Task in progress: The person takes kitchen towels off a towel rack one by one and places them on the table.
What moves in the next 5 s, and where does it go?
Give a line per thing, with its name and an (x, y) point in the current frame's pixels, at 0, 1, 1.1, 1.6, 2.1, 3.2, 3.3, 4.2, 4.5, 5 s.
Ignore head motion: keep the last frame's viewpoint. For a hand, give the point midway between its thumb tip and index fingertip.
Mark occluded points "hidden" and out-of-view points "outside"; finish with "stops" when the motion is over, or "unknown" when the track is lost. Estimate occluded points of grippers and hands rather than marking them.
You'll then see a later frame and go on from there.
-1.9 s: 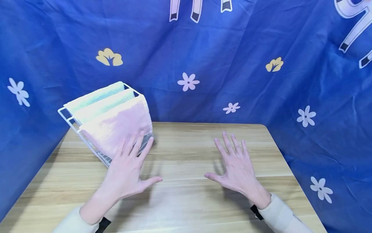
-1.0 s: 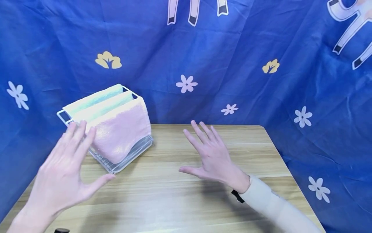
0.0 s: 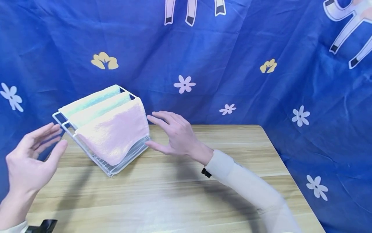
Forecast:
pink towel: (115, 132) (115, 132) (115, 132) (115, 132) (116, 133) (112, 132) (112, 131) (118, 131) (124, 134) (128, 132)
left hand: (48, 132) (54, 126) (54, 125) (55, 125) (55, 126) (56, 124) (56, 124) (55, 126) (54, 129) (54, 130)
right hand: (136, 130) (108, 118) (106, 116) (102, 115) (103, 114) (104, 113) (104, 112) (116, 112) (121, 115) (130, 114)

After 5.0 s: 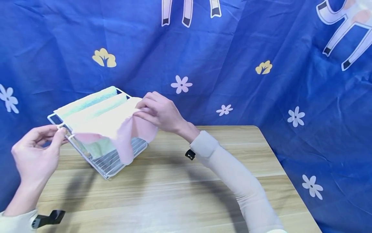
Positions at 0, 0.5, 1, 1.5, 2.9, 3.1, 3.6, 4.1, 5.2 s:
pink towel: (120, 126) (125, 120) (134, 119) (158, 138) (167, 153) (166, 157) (165, 166) (166, 162) (170, 154)
right hand: (126, 112) (135, 110) (145, 109) (155, 118) (164, 138) (163, 141) (161, 152) (161, 147) (163, 136)

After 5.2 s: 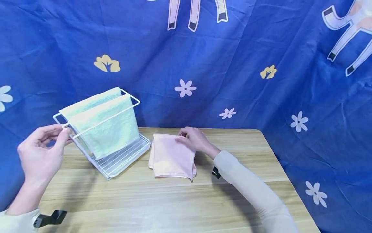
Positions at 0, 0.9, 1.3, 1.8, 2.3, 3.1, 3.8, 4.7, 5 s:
right hand: (166, 139) (164, 138) (162, 136) (162, 137) (162, 135) (156, 128) (141, 122) (112, 115) (107, 111)

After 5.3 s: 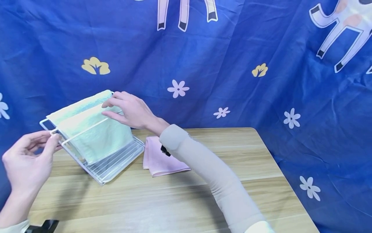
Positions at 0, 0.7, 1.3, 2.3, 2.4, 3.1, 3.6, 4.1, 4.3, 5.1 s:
light green towel: (97, 132) (97, 132) (97, 132) (97, 131) (97, 131) (96, 129) (97, 125) (97, 122) (97, 119) (100, 113)
right hand: (92, 111) (84, 109) (81, 112) (81, 112) (81, 112) (82, 109) (84, 105) (90, 102) (92, 100) (106, 93)

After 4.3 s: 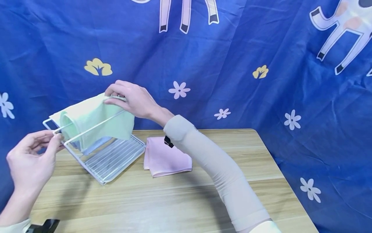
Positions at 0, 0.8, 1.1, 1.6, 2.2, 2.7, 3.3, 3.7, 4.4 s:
light green towel: (99, 120) (102, 113) (105, 110) (112, 106) (122, 105) (132, 102) (145, 97) (167, 103) (193, 120)
right hand: (95, 100) (109, 94) (116, 90) (124, 87) (136, 87) (145, 85) (158, 78) (171, 81) (190, 101)

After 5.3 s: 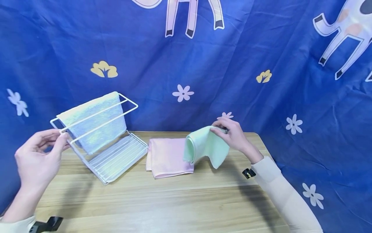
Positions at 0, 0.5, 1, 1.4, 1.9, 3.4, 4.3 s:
light green towel: (207, 146) (215, 154) (220, 161) (222, 165) (221, 165) (217, 159) (215, 156)
right hand: (202, 129) (211, 139) (216, 147) (217, 150) (215, 147) (204, 139) (200, 138)

